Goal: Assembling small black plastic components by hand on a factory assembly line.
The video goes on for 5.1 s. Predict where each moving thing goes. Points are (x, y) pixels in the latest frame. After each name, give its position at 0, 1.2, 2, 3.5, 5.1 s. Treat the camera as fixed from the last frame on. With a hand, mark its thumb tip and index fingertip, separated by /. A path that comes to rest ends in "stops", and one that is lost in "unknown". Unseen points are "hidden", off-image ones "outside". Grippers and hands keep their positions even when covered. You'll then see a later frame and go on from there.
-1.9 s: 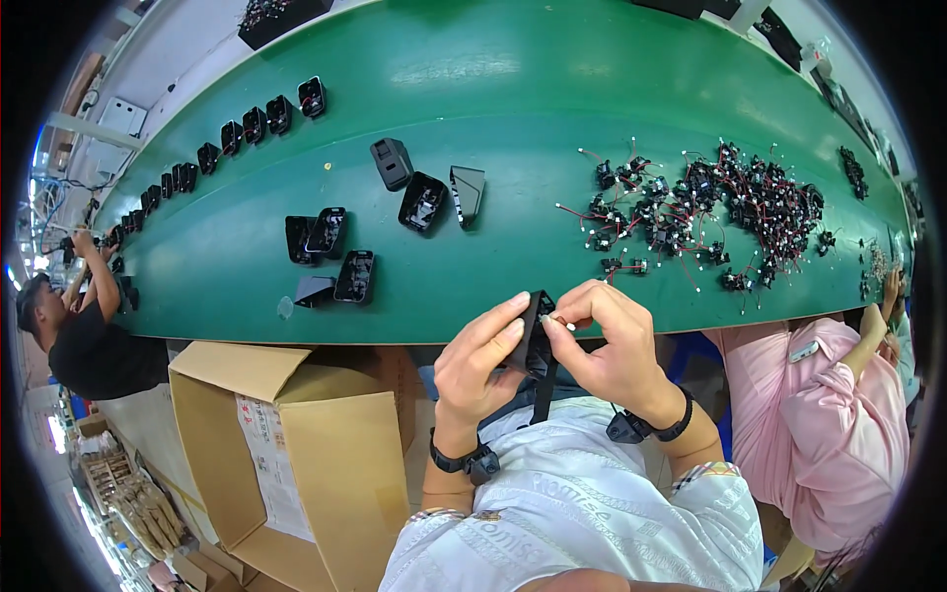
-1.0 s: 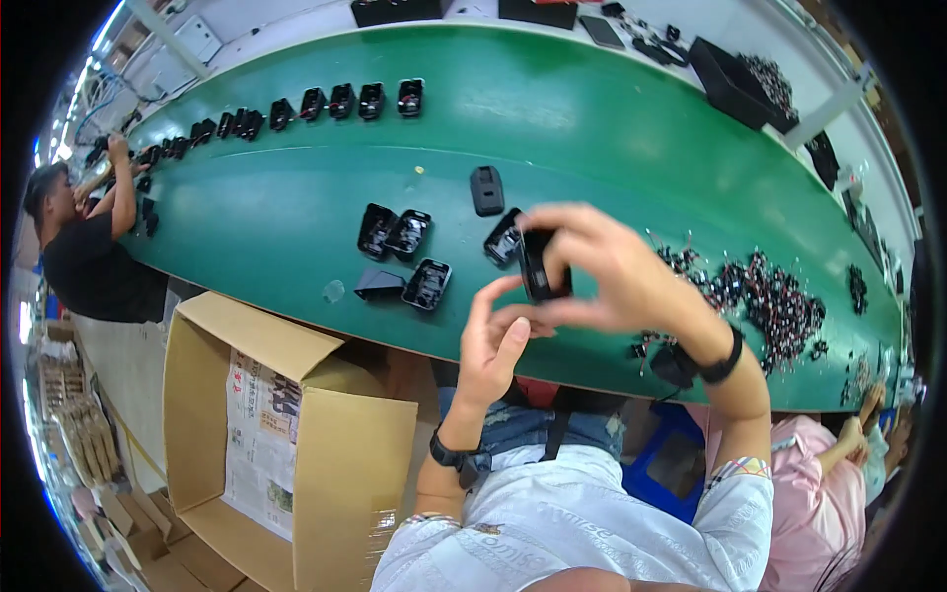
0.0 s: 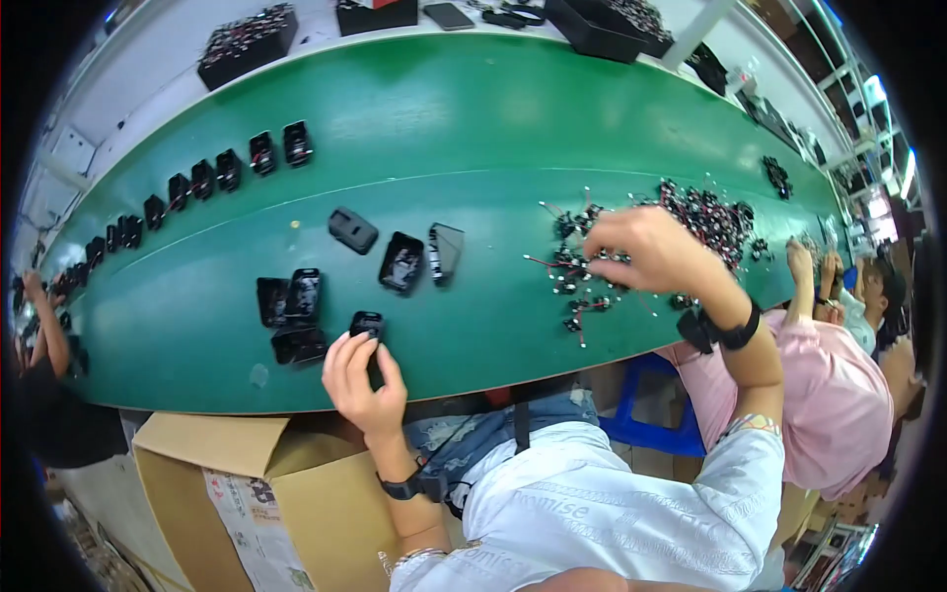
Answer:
black plastic housing: (367, 340) (488, 363) (535, 367) (547, 375) (430, 125)
small black module with red wire: hidden (580, 320) (578, 362) (545, 378) hidden
left hand: (379, 347)/(373, 340) (498, 380)/(459, 328) (509, 379)/(520, 319) (533, 399)/(519, 333) (431, 286)/(405, 246)
right hand: (596, 268)/(594, 251) (607, 328)/(609, 324) (586, 369)/(589, 362) (555, 380)/(567, 379) (433, 148)/(437, 128)

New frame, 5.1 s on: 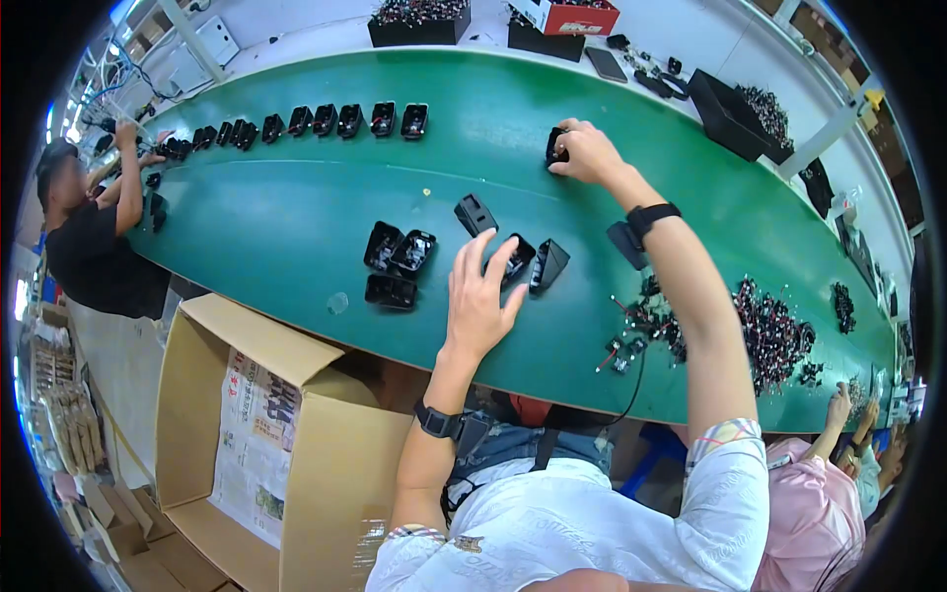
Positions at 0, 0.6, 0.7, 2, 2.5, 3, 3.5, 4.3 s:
black plastic housing: (513, 258) (512, 278) (520, 280) (560, 363) (561, 381) (581, 394) stops
small black module with red wire: (621, 361) (621, 361) (621, 361) hidden (559, 395) (587, 412) stops
left hand: (516, 285)/(507, 240) (525, 326)/(512, 288) (531, 318)/(510, 267) (551, 386)/(564, 331) (560, 410)/(568, 350) (579, 433)/(582, 360) stops
right hand: (553, 170)/(561, 154) (647, 358)/(649, 349) (626, 378)/(633, 364) (574, 393)/(575, 384) (575, 410)/(576, 407) (592, 417)/(604, 405) (595, 408)/(597, 403) (585, 409)/(591, 400)

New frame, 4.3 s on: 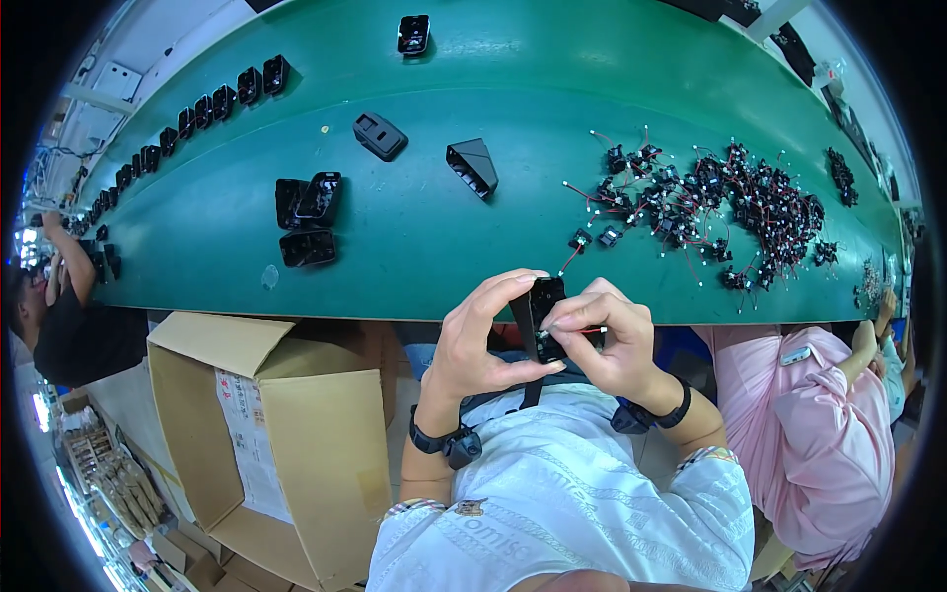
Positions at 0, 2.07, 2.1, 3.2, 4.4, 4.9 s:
black plastic housing: (540, 318) (378, 28) stops
black plastic housing: (380, 136) (394, 155) (398, 158) (535, 301) (552, 314) (559, 306)
small black module with red wire: hidden hidden hidden (571, 315) (555, 341) (552, 318)
left hand: (560, 364)/(532, 278) (416, 189)/(405, 149) (420, 191)/(408, 153) (555, 356)/(516, 261) (566, 361)/(532, 279) (573, 355)/(544, 266)
right hand: (557, 336)/(559, 326) (572, 250)/(566, 238) (578, 245)/(570, 232) (588, 310)/(593, 306) (578, 342)/(574, 338) (573, 335)/(576, 317)

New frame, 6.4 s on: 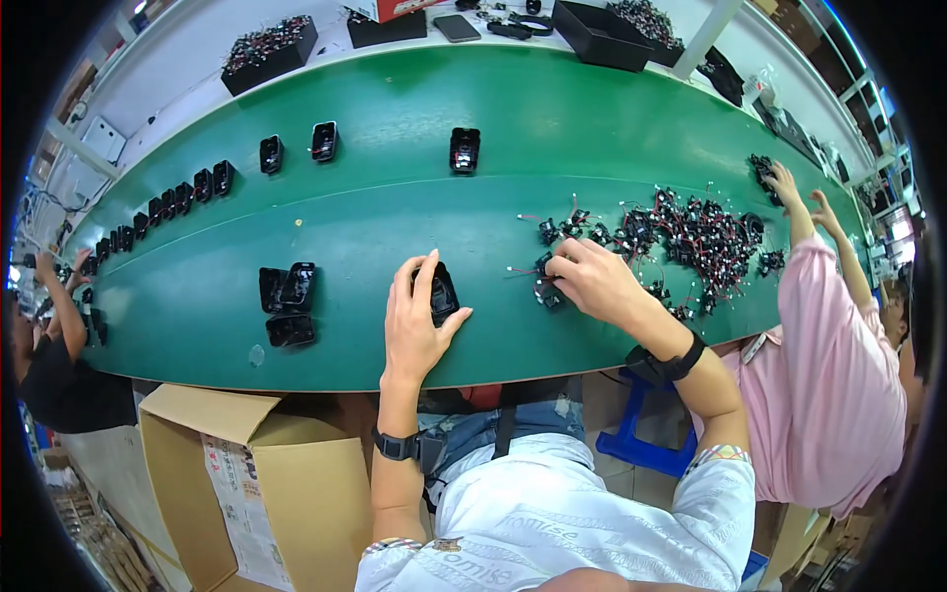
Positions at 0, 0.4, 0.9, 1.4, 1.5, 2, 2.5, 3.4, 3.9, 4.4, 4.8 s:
black plastic housing: (438, 292) (447, 291) (447, 291) (447, 291) (447, 291) (447, 291) (475, 315) (509, 336) stops
small black module with red wire: (546, 268) (559, 259) (539, 303) (530, 317) (534, 314) (538, 327) (516, 337) (514, 351) (514, 359) (529, 345) (529, 347)
left hand: (461, 313)/(430, 255) (469, 312)/(432, 254) (533, 318)/(528, 295) (534, 323)/(521, 299) (534, 323)/(521, 292) (509, 341)/(466, 282) (488, 338)/(465, 282) (521, 369)/(495, 295) (523, 373)/(497, 301) (521, 360)/(489, 299) (524, 363)/(492, 303)
right hand: (561, 286)/(554, 271) (572, 255)/(565, 245) (557, 297)/(561, 286) (551, 306)/(552, 290) (547, 313)/(549, 298) (541, 333)/(540, 325) (525, 338)/(525, 330) (524, 349)/(525, 343) (530, 358)/(523, 349) (538, 345)/(553, 345) (534, 345)/(538, 331)

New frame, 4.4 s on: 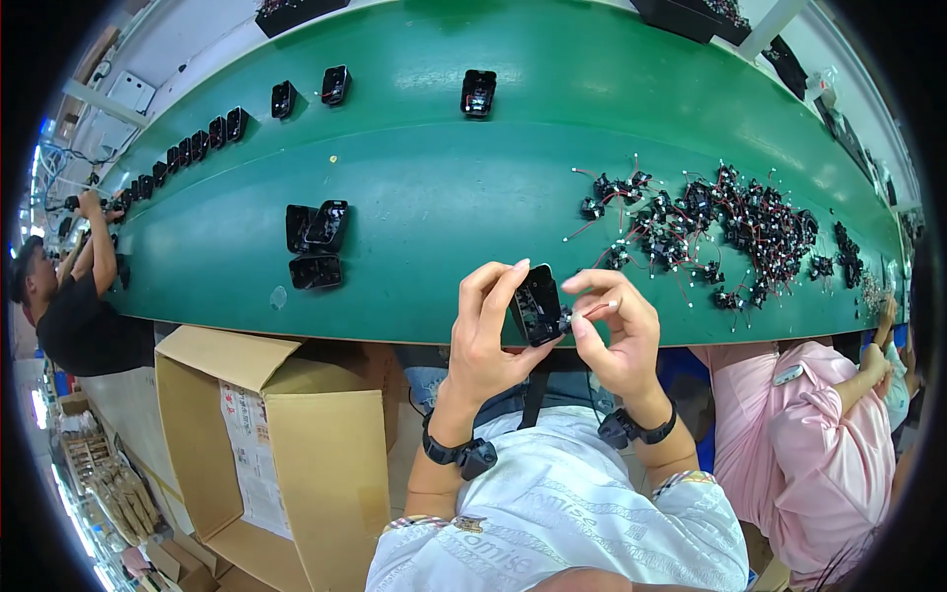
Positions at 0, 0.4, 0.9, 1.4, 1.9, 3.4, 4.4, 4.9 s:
black plastic housing: (537, 305) (539, 309) (542, 310) (546, 318) (543, 323) (543, 322) (547, 341) (530, 329)
small black module with red wire: (564, 320) (563, 320) (556, 320) (556, 319) (554, 328) (544, 344) (541, 360) (524, 344)
left hand: (553, 333)/(525, 264) (556, 336)/(527, 267) (556, 338)/(537, 273) (563, 348)/(537, 279) (559, 355)/(532, 283) (551, 342)/(536, 290) (559, 371)/(543, 301) (547, 362)/(522, 289)
right hand: (573, 321)/(590, 323) (570, 319)/(575, 305) (566, 325)/(569, 309) (570, 326)/(577, 313) (588, 321)/(568, 314) (549, 346)/(557, 348) (547, 371)/(552, 360) (546, 384)/(531, 342)

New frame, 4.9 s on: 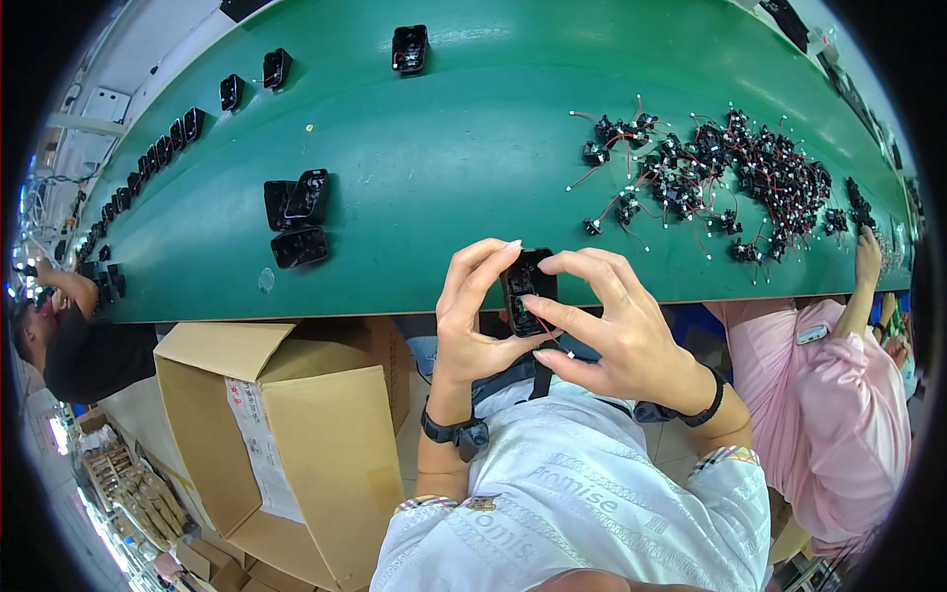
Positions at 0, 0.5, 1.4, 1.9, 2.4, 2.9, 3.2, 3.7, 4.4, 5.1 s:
black plastic housing: (410, 49) (410, 49) (410, 49) (410, 49) (410, 49) (401, 41) (397, 32) (378, 31) stops
black plastic housing: (528, 292) (514, 277) (515, 11) outside stops
black plastic housing: (308, 195) (308, 195) (327, 192) (348, 174) (403, 162) (437, 146) stops
small black module with red wire: (592, 226) (592, 226) (592, 226) (592, 226) (576, 205) (548, 224) (541, 235) (528, 233) (531, 246) (536, 237)
left hand: (553, 324)/(518, 245) (557, 337)/(489, 237) (348, 203)/(302, 196) (356, 205)/(318, 187) (404, 199)/(377, 177) (416, 61)/(398, 26) (418, 34)/(386, 13) (458, 161)/(397, 113) (369, 81)/(349, 70) (357, 96)/(355, 94)
right hand: (552, 349)/(533, 304) (539, 339)/(525, 291) (512, 38)/outside (620, 233)/(598, 202) (580, 224)/(575, 199) (570, 216)/(570, 205) (556, 236)/(556, 218) (541, 226)/(547, 221) (545, 240)/(553, 237) (545, 247)/(552, 243)

